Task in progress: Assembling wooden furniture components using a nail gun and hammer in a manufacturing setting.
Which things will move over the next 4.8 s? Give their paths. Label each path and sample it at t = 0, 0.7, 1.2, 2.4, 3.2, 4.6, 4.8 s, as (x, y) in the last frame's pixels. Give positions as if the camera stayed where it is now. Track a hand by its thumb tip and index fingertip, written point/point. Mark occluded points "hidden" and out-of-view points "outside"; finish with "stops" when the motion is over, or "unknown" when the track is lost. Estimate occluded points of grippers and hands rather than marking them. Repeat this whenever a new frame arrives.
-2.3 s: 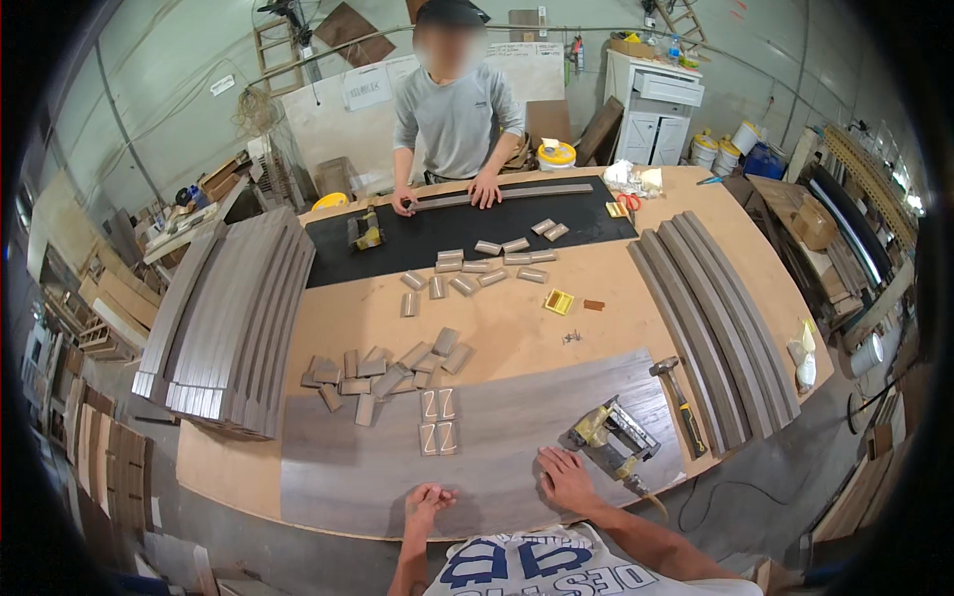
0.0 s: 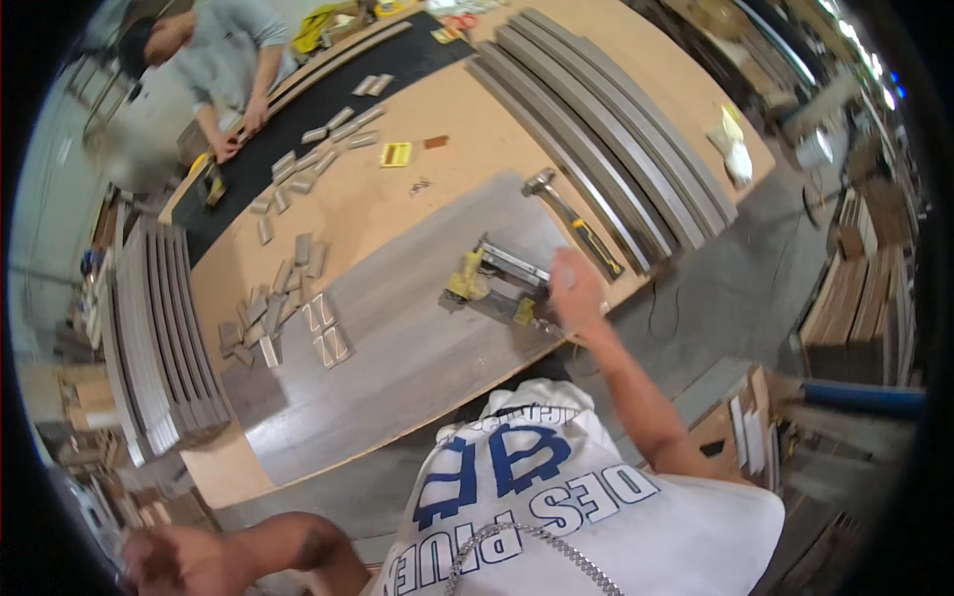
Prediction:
long grey laminated wood strip: (560, 161) (560, 161) (552, 160) (578, 254) (370, 405) (344, 378) (343, 373)
long grey laminated wood strip: (555, 167) (555, 167) (546, 164) (574, 260) (365, 423) (339, 405) (339, 401)
right hand: (558, 269)/(559, 255) (634, 266)/(640, 271) (616, 271)/(622, 271) (635, 369)/(658, 329) (538, 427)/(519, 395) (451, 345)/(447, 328) (461, 324)/(458, 311)

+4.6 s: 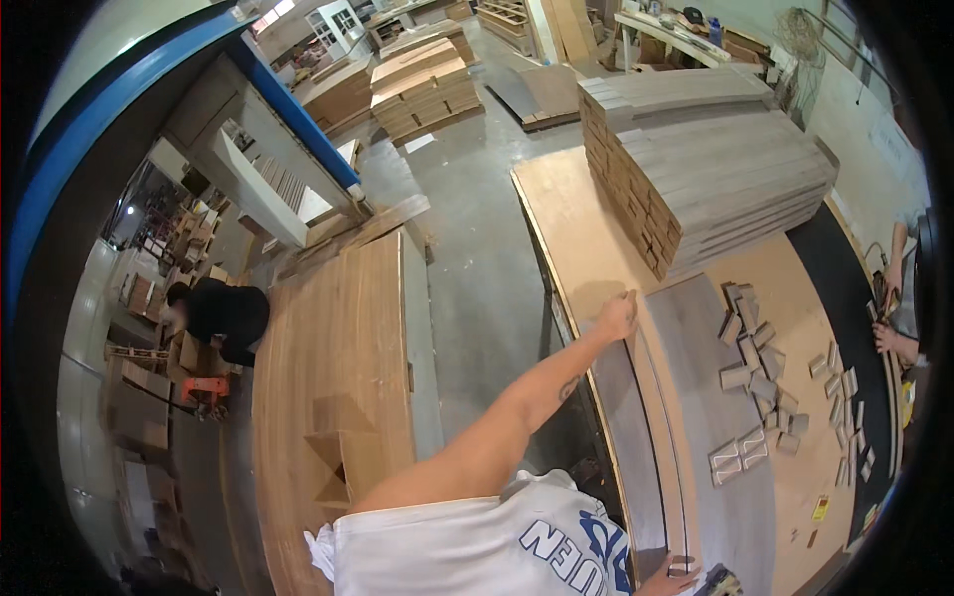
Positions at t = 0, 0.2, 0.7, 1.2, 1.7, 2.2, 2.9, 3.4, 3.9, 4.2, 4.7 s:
long grey laminated wood strip: (656, 429) (659, 427) (657, 440) (663, 449) (664, 463) (664, 463) (665, 471) (667, 485) (648, 452) (657, 423) (661, 420)
small grey glued end block: (727, 469) (727, 469) (727, 469) (727, 469) (729, 467) (730, 467) (679, 593) outside outside (682, 580) hidden
left hand: (628, 318)/(627, 291) (635, 311)/(633, 286) (646, 329)/(640, 305) (624, 292)/(618, 285) (646, 387)/(642, 372) (644, 410)/(642, 398) (643, 549)/(676, 542) (643, 553)/(671, 545) (648, 561)/(673, 554) (662, 554)/(675, 544) (675, 556)/(690, 545)
right hand: (683, 557)/(701, 561) (692, 560)/(704, 561) (700, 541)/(713, 542) (694, 560)/(703, 569) (705, 478)/(739, 472) (704, 473)/(740, 472) outside outside outside (675, 559)/(699, 551) (673, 524)/(695, 509)

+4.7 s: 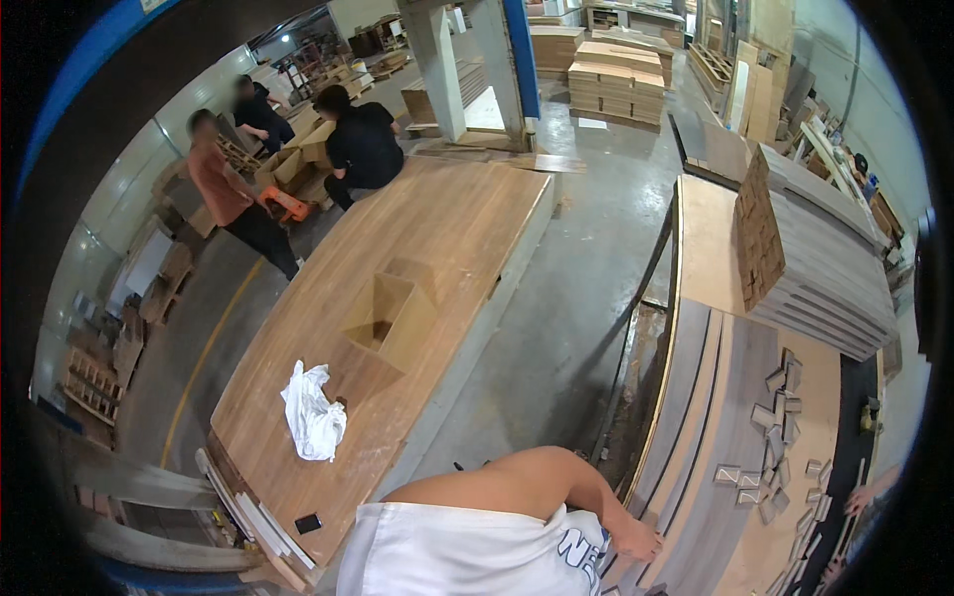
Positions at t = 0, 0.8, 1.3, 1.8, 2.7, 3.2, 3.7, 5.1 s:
long grey laminated wood strip: (689, 428) (688, 428) (665, 442) (666, 474) (669, 483) (668, 482) (666, 471) (669, 488)
left hand: (622, 563)/(640, 560) (634, 564)/(636, 558) (595, 554)/(611, 556) (605, 545)/(625, 548) (609, 550)/(630, 556) (608, 548)/(627, 555) (612, 529)/(631, 540) (597, 558)/(632, 578)
right hand: (631, 538)/(653, 538) (631, 543)/(651, 540) outside (574, 594)/outside (589, 578)/(609, 582) (589, 581)/(609, 585) (594, 566)/(607, 569) (595, 570)/(600, 584)

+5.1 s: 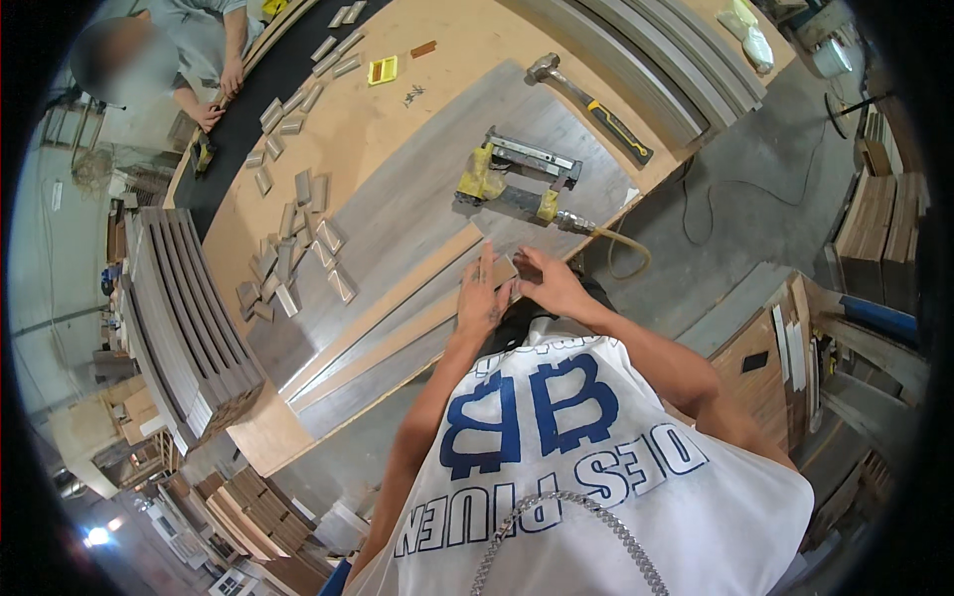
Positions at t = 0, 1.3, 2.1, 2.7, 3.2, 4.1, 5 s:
yellow pneumatic nail gun: (516, 179) (516, 179) (556, 264) (552, 268) (550, 267) (579, 251) (524, 286)
left hand: (511, 285)/(485, 241) (512, 283)/(488, 246) (520, 280)/(499, 247) (513, 279)/(498, 246) (520, 280)/(500, 248) (509, 291)/(487, 249) (499, 295)/(479, 261)
right hand: (517, 287)/(523, 247) (522, 268)/(530, 236) (558, 277)/(567, 273) (548, 279)/(562, 276) (545, 275)/(562, 268) (570, 263)/(589, 249) (520, 304)/(540, 299)

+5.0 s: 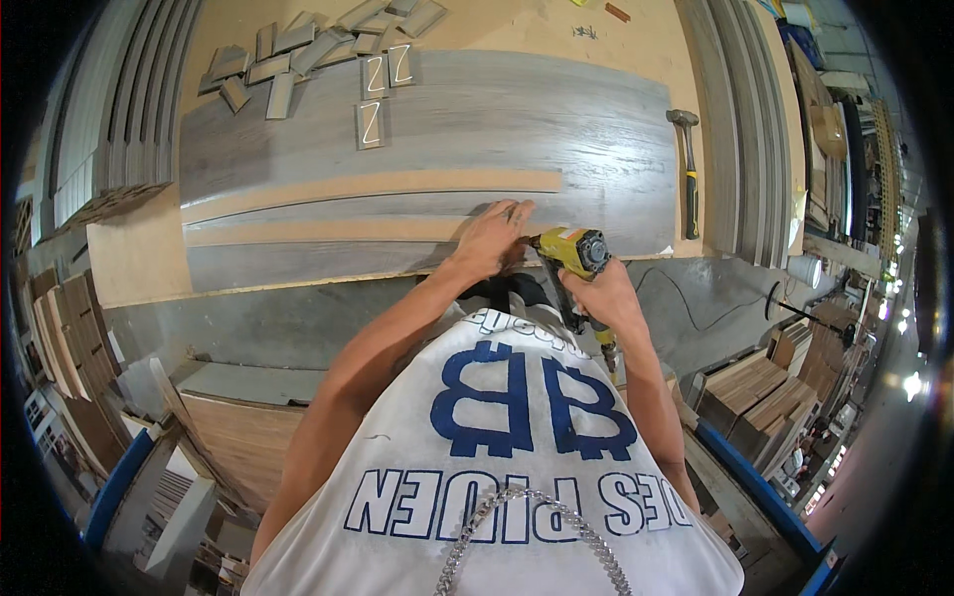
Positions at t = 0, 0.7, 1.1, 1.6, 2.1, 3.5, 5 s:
yellow pneumatic nail gun: (571, 261) (569, 250) (564, 246) (629, 188) (640, 209) (640, 197) (640, 197)
small grey glued end block: (371, 125) (371, 125) (371, 125) (371, 125) (372, 135) (580, 193) (566, 195)
left hand: (518, 247)/(528, 206) (522, 246)/(530, 204) (521, 247)/(530, 207) (512, 198)/(512, 158) (386, 153)/(337, 131) (508, 193)/(505, 159) (512, 202)/(515, 169)
right hand: (564, 275)/(573, 280) (562, 266)/(572, 268) (558, 258)/(570, 256) (606, 212)/(623, 190) (578, 205)/(596, 178) (595, 201)/(583, 199) (554, 205)/(558, 178)

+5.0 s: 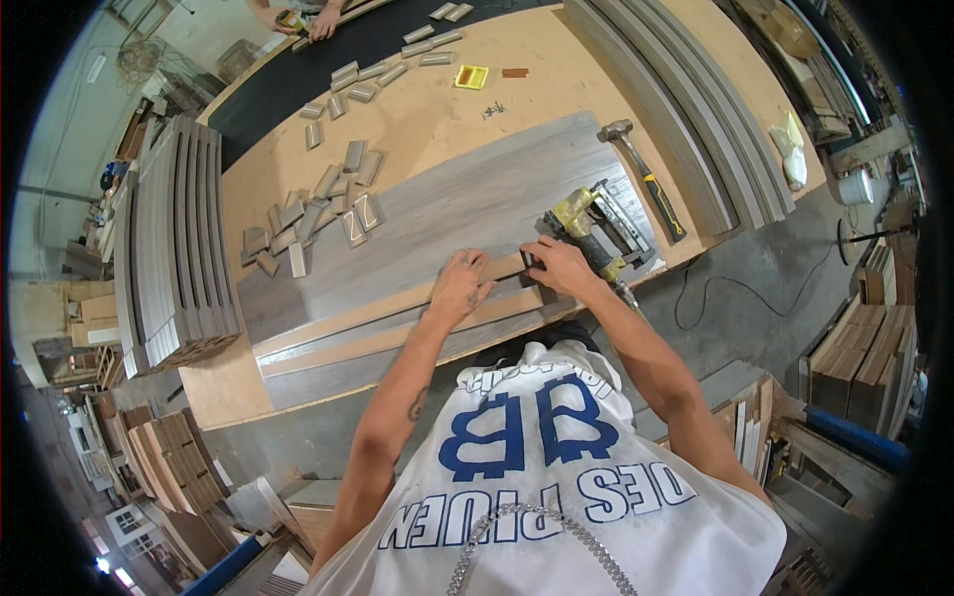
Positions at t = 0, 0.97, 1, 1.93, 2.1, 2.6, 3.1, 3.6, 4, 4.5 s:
left hand: (493, 285)/(486, 256) (490, 285)/(481, 258) (490, 285)/(480, 258) (510, 280)/(506, 236) (510, 281)/(504, 237) (511, 279)/(504, 238) (512, 279)/(505, 239) (517, 279)/(508, 237) stops

